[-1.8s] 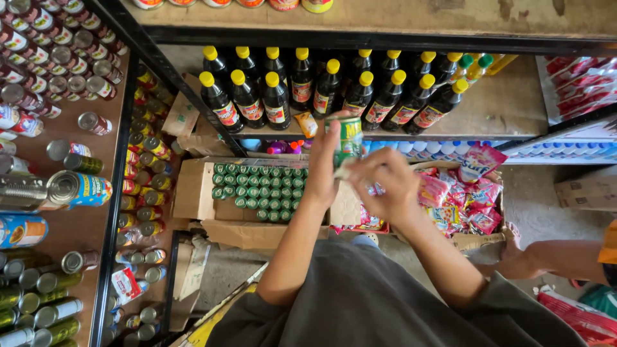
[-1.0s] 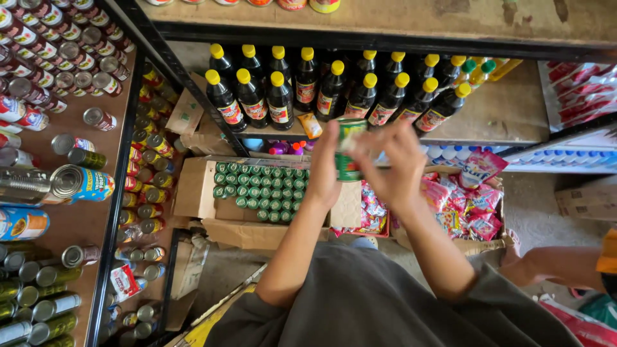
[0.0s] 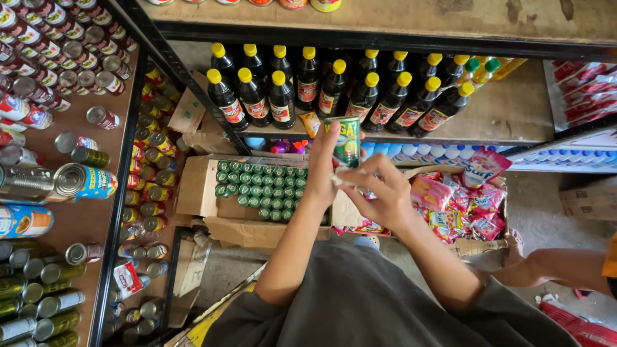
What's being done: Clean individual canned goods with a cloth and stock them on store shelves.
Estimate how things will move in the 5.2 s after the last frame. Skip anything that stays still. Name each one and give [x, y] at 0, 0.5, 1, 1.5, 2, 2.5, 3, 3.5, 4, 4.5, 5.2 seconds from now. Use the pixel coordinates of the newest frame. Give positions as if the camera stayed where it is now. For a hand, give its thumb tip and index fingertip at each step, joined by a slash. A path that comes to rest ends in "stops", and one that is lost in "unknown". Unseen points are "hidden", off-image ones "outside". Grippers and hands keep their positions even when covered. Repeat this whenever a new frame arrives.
green Mega sardine can: [345, 143] [346, 143] [352, 153] [358, 156] [351, 155] [340, 140] [362, 146] [356, 146] [367, 149] [358, 141] [358, 145]
small white cloth: [338, 178] [340, 174] [350, 141] [366, 123] [351, 140] [335, 170] [378, 135] [369, 150] [371, 138] [360, 158] [359, 154]
left hand: [335, 124]/[350, 121] [331, 127]/[348, 133] [339, 131]/[352, 129] [352, 126]/[360, 119] [341, 128]/[357, 129] [322, 125]/[350, 127] [380, 162]/[373, 124] [368, 159]/[366, 127] [379, 147]/[378, 126] [364, 145]/[367, 119] [371, 145]/[369, 126]
right hand: [342, 182]/[342, 177] [344, 178]/[349, 179] [352, 144]/[363, 143] [363, 127]/[369, 121] [353, 145]/[359, 138] [340, 176]/[340, 168] [381, 139]/[382, 132] [382, 152]/[365, 159] [382, 139]/[379, 140] [370, 161]/[365, 161] [365, 158]/[364, 157]

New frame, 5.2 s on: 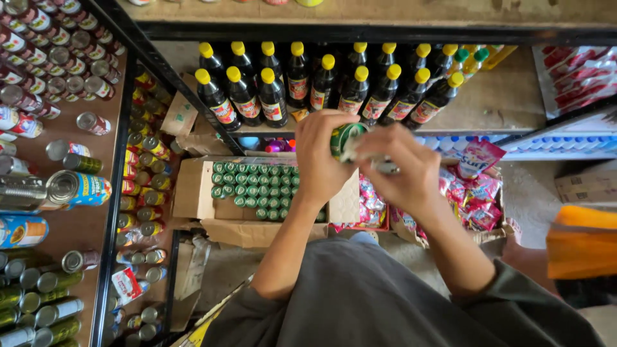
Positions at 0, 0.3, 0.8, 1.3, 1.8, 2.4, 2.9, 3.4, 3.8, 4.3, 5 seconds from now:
green Mega sardine can: [348, 142] [348, 143] [344, 139] [336, 142] [341, 146] [330, 127] [331, 136] [342, 132] [373, 122] [410, 104] outside
small white cloth: [349, 150] [351, 156] [355, 147] [345, 147] [344, 149] [357, 142] [344, 142] [361, 141] [391, 152] [457, 118] hidden
left hand: [362, 141]/[358, 122] [365, 146]/[355, 124] [360, 133]/[349, 117] [349, 145]/[340, 122] [351, 145]/[348, 125] [307, 100]/[333, 107] [310, 112]/[337, 116] [322, 108]/[349, 112] [353, 96]/[380, 102] [400, 71]/[411, 83] outside
right hand: [355, 155]/[354, 154] [357, 158]/[356, 158] [363, 150]/[357, 145] [357, 151]/[350, 153] [351, 153]/[346, 154] [360, 150]/[354, 150] [349, 144]/[342, 148] [361, 145]/[358, 145] [397, 150]/[394, 153] [463, 122]/[457, 126] [464, 19]/[490, 8]

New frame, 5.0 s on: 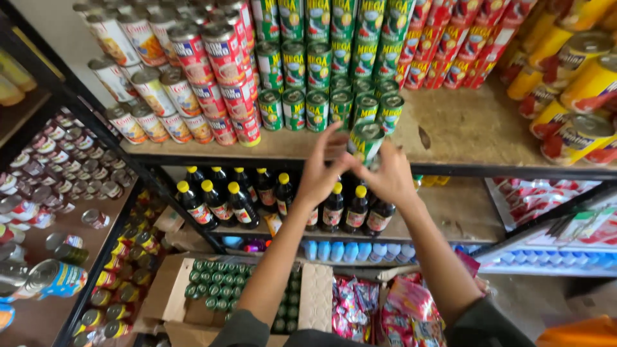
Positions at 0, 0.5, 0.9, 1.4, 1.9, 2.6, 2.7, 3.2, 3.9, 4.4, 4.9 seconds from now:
green Mega sardine can: [364, 144] [343, 54] [340, 65] hidden hidden hidden hidden hidden hidden hidden hidden
green Mega sardine can: [210, 303] [210, 303] [210, 303] [210, 303] [210, 303] [205, 319] [205, 322] [224, 272] [282, 244] [281, 235] [278, 235]
small white cloth: hidden hidden hidden [286, 191] [265, 276] [278, 293] [278, 295] [247, 250] [282, 230] [279, 241] [275, 252]
left hand: [354, 155]/[338, 122] [328, 161]/[317, 133] [330, 168]/[318, 140] [292, 211]/[288, 210] [227, 311]/[223, 304] [207, 326]/[203, 316] [205, 325]/[203, 318] [232, 274]/[217, 266] [279, 228]/[286, 216] [269, 221]/[281, 215] [265, 221]/[277, 210]
right hand: [345, 164]/[368, 156] [330, 68]/[356, 63] [325, 83]/[357, 69] [292, 197]/[278, 181] [263, 279]/[262, 270] [278, 292]/[278, 286] [278, 293]/[277, 286] [251, 258]/[244, 257] [270, 264]/[275, 226] [288, 261]/[282, 232] [280, 262]/[272, 260]

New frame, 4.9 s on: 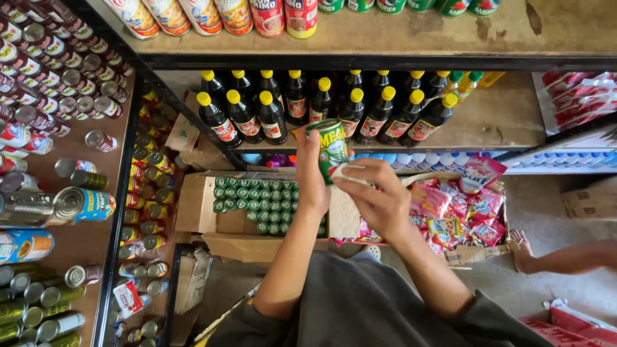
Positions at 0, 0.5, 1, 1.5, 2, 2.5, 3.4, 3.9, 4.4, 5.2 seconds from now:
green Mega sardine can: [332, 150] [337, 159] [349, 169] [350, 169] [342, 153] [344, 145] [357, 158] [371, 171] [366, 169] [365, 168]
small white cloth: [337, 173] [345, 154] [361, 142] [365, 146] [351, 168] [348, 173] [365, 159] [381, 140] [380, 149] [375, 139]
left hand: [320, 134]/[324, 119] [324, 140]/[330, 132] [343, 146]/[353, 134] [343, 143]/[357, 136] [324, 135]/[352, 141] [337, 134]/[341, 135] [353, 136]/[352, 129] [363, 152]/[366, 136] [361, 148]/[370, 136] [360, 141]/[367, 131]
right hand: [342, 184]/[335, 182] [349, 159]/[345, 161] [353, 148]/[352, 144] [359, 154]/[358, 153] [353, 179]/[344, 179] [350, 183]/[343, 184] [368, 164]/[372, 167] [380, 148]/[383, 144] [382, 158]/[382, 167] [373, 154]/[373, 158]

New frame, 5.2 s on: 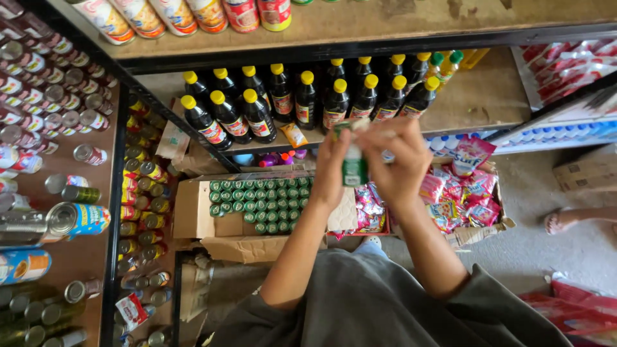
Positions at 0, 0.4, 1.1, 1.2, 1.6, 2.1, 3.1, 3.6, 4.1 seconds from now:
green Mega sardine can: [353, 156] [351, 155] [344, 152] [342, 154] [342, 154] [329, 139] [341, 154] [339, 155] [334, 147]
small white cloth: [360, 126] [357, 133] [348, 133] [347, 133] [346, 129] [329, 162] [343, 125] [343, 123] [332, 149]
left hand: [346, 129]/[356, 120] [351, 132]/[360, 120] [333, 130]/[342, 120] [336, 134]/[346, 123] [336, 126]/[346, 115] [315, 132]/[312, 122] [329, 124]/[339, 111] [328, 128]/[340, 118] [319, 123]/[335, 116]
right hand: [359, 142]/[359, 145] [362, 142]/[362, 151] [348, 139]/[346, 142] [346, 141]/[345, 146] [345, 138]/[346, 143] [327, 173]/[326, 176] [344, 133]/[346, 136] [342, 132]/[344, 131] [333, 157]/[337, 158]

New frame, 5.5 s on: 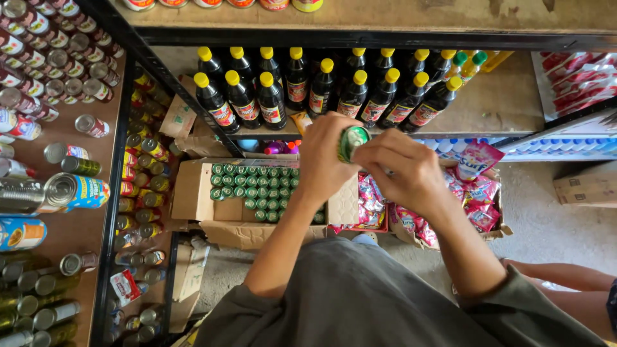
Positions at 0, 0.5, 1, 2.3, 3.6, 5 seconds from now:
green Mega sardine can: [353, 145] [353, 142] [348, 141] [448, 152] [441, 133] [433, 121]
small white cloth: [357, 150] [355, 146] [354, 142] [472, 146] [504, 137] [492, 126]
left hand: [363, 150]/[361, 126] [369, 150]/[365, 122] [361, 147]/[357, 121] [452, 153]/[465, 132] [428, 102]/[445, 112] [416, 88]/[438, 100]
right hand: [361, 155]/[355, 162] [364, 139]/[358, 144] [360, 147]/[357, 150] [472, 151]/[471, 156] [507, 140]/[507, 143] [495, 129]/[495, 136]

